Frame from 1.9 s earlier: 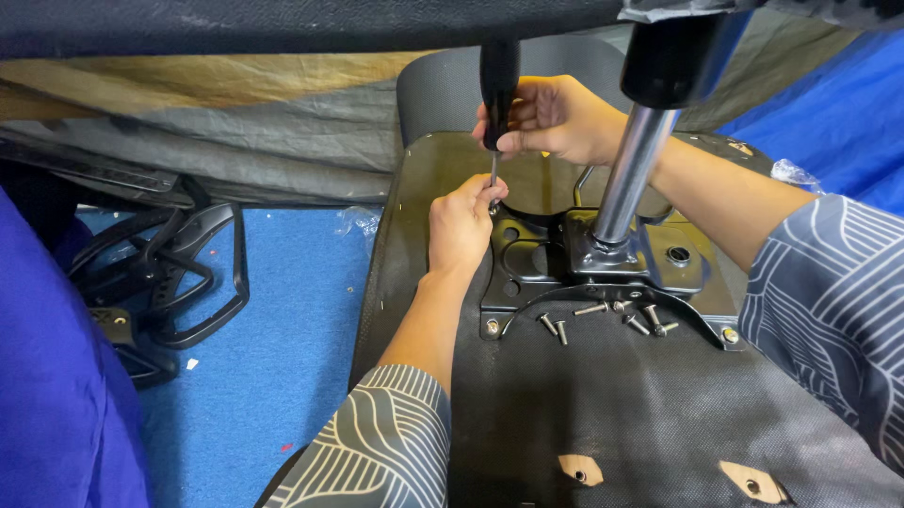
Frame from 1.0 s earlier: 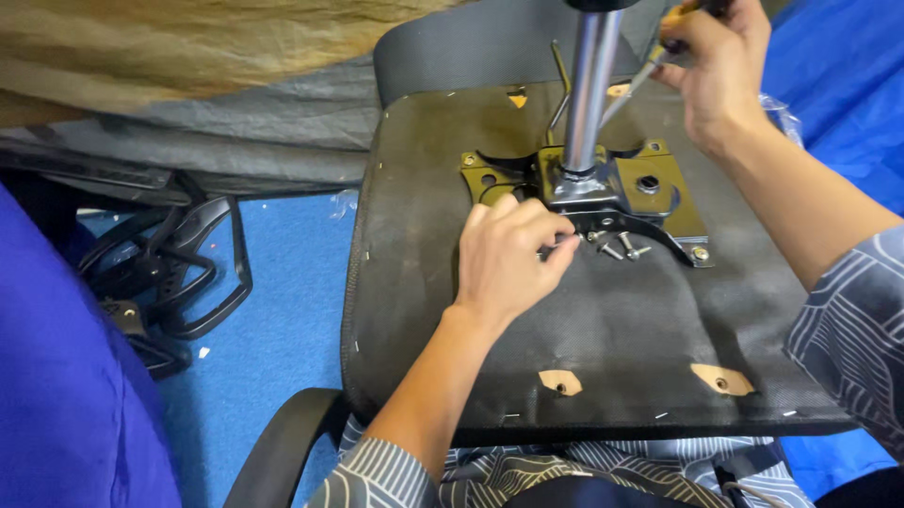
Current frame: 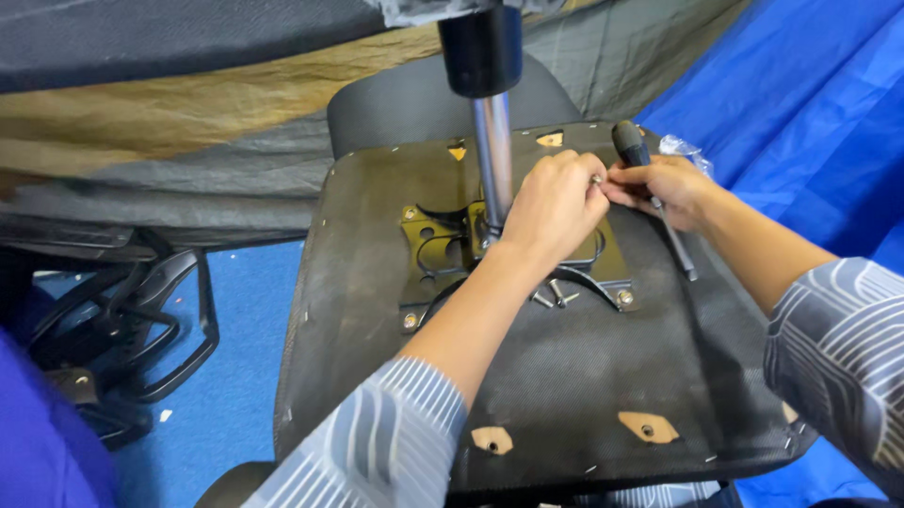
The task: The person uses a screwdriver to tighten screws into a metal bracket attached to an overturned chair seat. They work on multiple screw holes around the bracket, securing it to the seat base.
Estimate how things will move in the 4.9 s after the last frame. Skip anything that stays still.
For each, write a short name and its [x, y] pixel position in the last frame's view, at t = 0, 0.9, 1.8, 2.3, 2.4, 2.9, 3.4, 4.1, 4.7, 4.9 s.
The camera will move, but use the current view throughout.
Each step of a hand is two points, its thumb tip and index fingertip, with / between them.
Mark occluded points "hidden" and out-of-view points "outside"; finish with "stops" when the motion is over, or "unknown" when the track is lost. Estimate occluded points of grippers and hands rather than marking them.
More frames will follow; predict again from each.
black-handled screwdriver: [651, 190] [645, 193] [677, 66] [629, 72] [626, 73] [618, 68] [617, 79] [619, 82] [618, 86] [610, 107]
left hand: [594, 186]/[596, 178] [584, 182]/[586, 175] [589, 187]/[577, 171] [591, 185]/[583, 173] [592, 180]/[583, 172] [596, 180]/[587, 177] [590, 183]/[585, 170] [591, 186]/[585, 172] [593, 189]/[589, 174] [579, 171]/[586, 172]
right hand: [618, 170]/[614, 172] [616, 149]/[623, 170] outside/[707, 17] [640, 15]/[645, 31] [635, 18]/[641, 35] [617, 13]/[630, 21] [617, 35]/[627, 42] [616, 30]/[627, 39] [591, 85]/[616, 57] [587, 111]/[600, 82]

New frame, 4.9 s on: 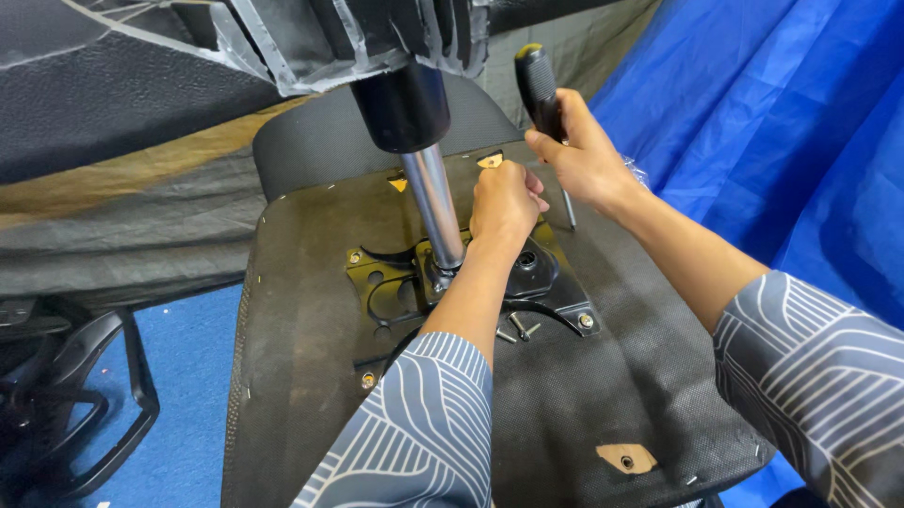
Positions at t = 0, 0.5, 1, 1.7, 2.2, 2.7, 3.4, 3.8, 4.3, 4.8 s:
black-handled screwdriver: [549, 130] [556, 84] [554, 103] [561, 104] [540, 109] [529, 115] [542, 112] stops
left hand: [527, 194]/[534, 194] [538, 205]/[536, 191] [537, 198]/[534, 190] [535, 202]/[536, 188] [539, 203]/[533, 195] [533, 198]/[534, 191] [538, 189]/[538, 179] [546, 182]/[538, 173] [533, 178]/[541, 163] [529, 180]/[543, 162]
right hand: [527, 135]/[537, 105] [543, 64]/[567, 31] [538, 89]/[560, 60] [546, 120]/[560, 75] [507, 137]/[553, 95] [518, 139]/[518, 118] [534, 126]/[529, 74] [513, 141]/[547, 99] [536, 127]/[536, 79] [540, 129]/[527, 78]

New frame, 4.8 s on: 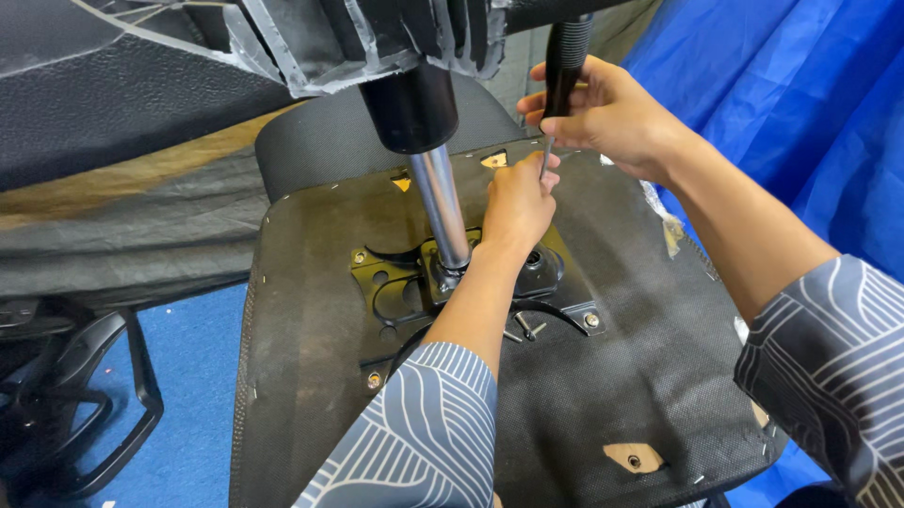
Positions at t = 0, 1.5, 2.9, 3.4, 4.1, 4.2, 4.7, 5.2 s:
left hand: [539, 182]/[554, 164] [549, 172]/[554, 163] [543, 186]/[551, 170] [550, 172]/[553, 172] [557, 173]/[555, 159] [549, 176]/[555, 163] [543, 183]/[553, 156] [546, 173]/[543, 158]
right hand: [552, 131]/[539, 80] [543, 130]/[552, 80] [536, 138]/[534, 99] [544, 146]/[566, 112] [541, 135]/[554, 91] [541, 135]/[553, 82] [536, 127]/[557, 103] [533, 131]/[535, 81]

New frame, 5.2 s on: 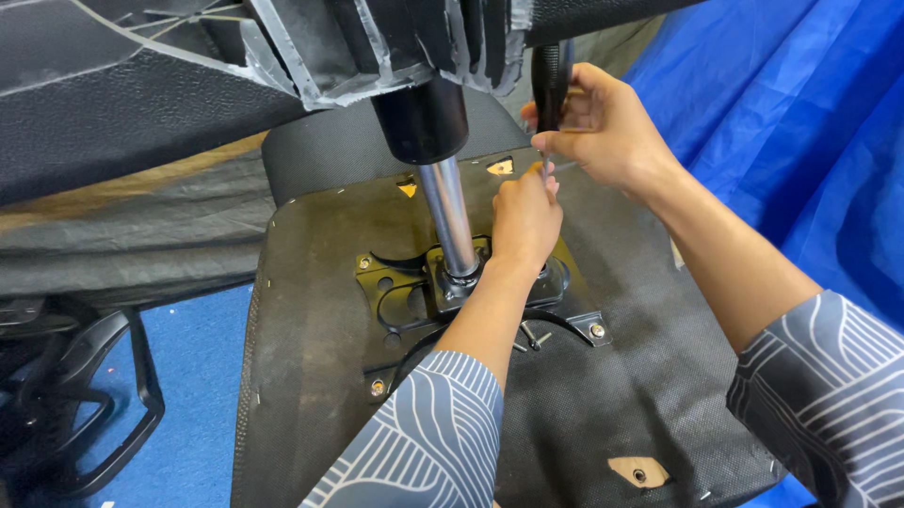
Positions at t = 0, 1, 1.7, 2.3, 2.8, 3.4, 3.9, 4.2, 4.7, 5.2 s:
left hand: [552, 185]/[548, 169] [552, 182]/[548, 167] [549, 184]/[553, 179] [555, 189]/[556, 181] [564, 180]/[559, 179] [550, 187]/[552, 172] [550, 195]/[563, 180] [549, 191]/[563, 181] [555, 183]/[561, 177] [564, 180]/[557, 170]
right hand: [540, 144]/[542, 95] [554, 141]/[555, 81] [545, 151]/[548, 99] [546, 153]/[553, 115] [541, 157]/[556, 118] [544, 153]/[550, 99] [542, 155]/[563, 115] [546, 150]/[546, 104] [554, 137]/[560, 98] [550, 139]/[558, 100]

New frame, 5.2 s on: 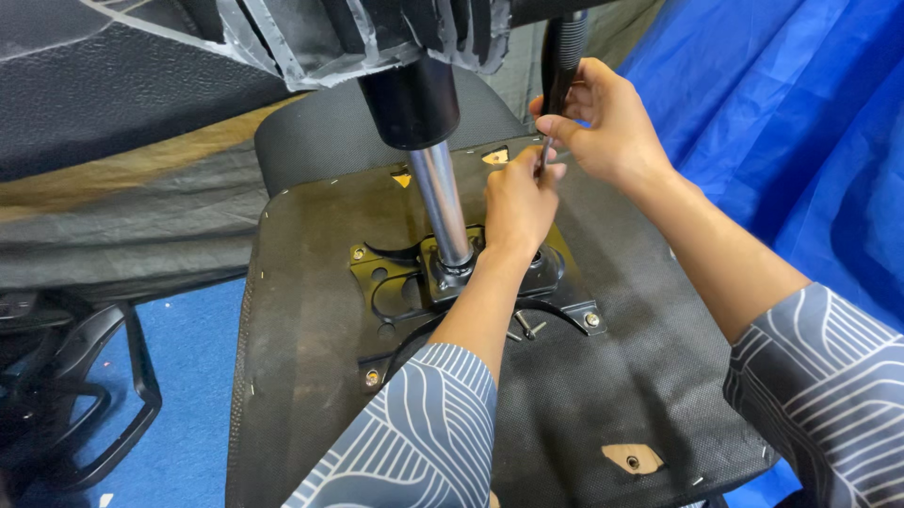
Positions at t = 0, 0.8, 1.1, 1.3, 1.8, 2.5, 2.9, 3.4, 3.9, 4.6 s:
black-handled screwdriver: [551, 110] [547, 112] [549, 110] [552, 111] [551, 109] [548, 114] [552, 113] [538, 119] [534, 118] [545, 120]
left hand: [556, 166]/[549, 157] [553, 165]/[549, 160] [542, 174]/[552, 163] [557, 162]/[549, 159] [544, 167]/[552, 158] [547, 169]/[547, 165] [544, 182]/[549, 175] [540, 182]/[543, 176] [540, 177]/[543, 172] [550, 170]/[548, 170]
right hand: [542, 124]/[548, 84] [543, 132]/[550, 87] [535, 131]/[535, 107] [535, 129]/[539, 109] [544, 126]/[535, 86] [548, 132]/[543, 84] [536, 141]/[549, 100] [532, 143]/[526, 100] [526, 144]/[521, 98] [528, 142]/[541, 106]

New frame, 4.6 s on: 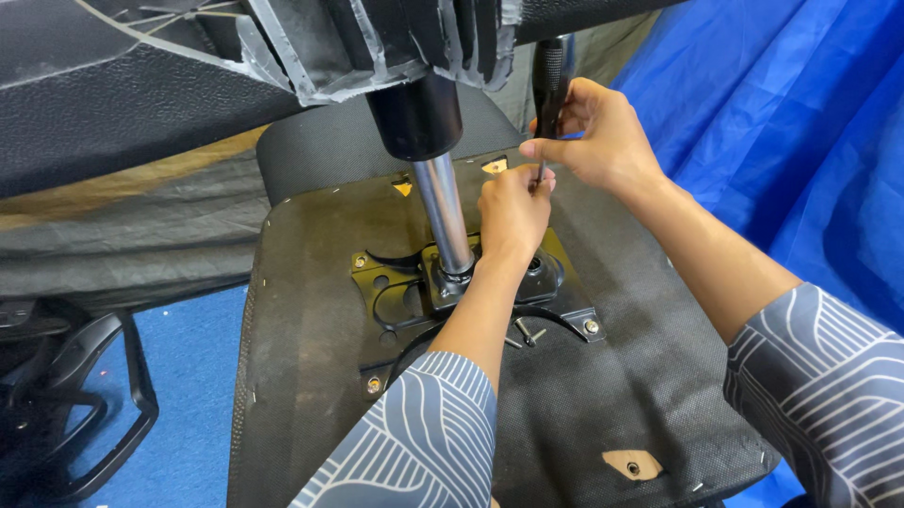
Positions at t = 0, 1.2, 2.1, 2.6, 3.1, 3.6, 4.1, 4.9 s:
right hand: [528, 152]/[541, 116] [536, 149]/[544, 114] [531, 145]/[547, 113] [537, 144]/[548, 99] [544, 137]/[540, 97] [538, 144]/[541, 110] [533, 147]/[559, 125] [535, 149]/[534, 108]

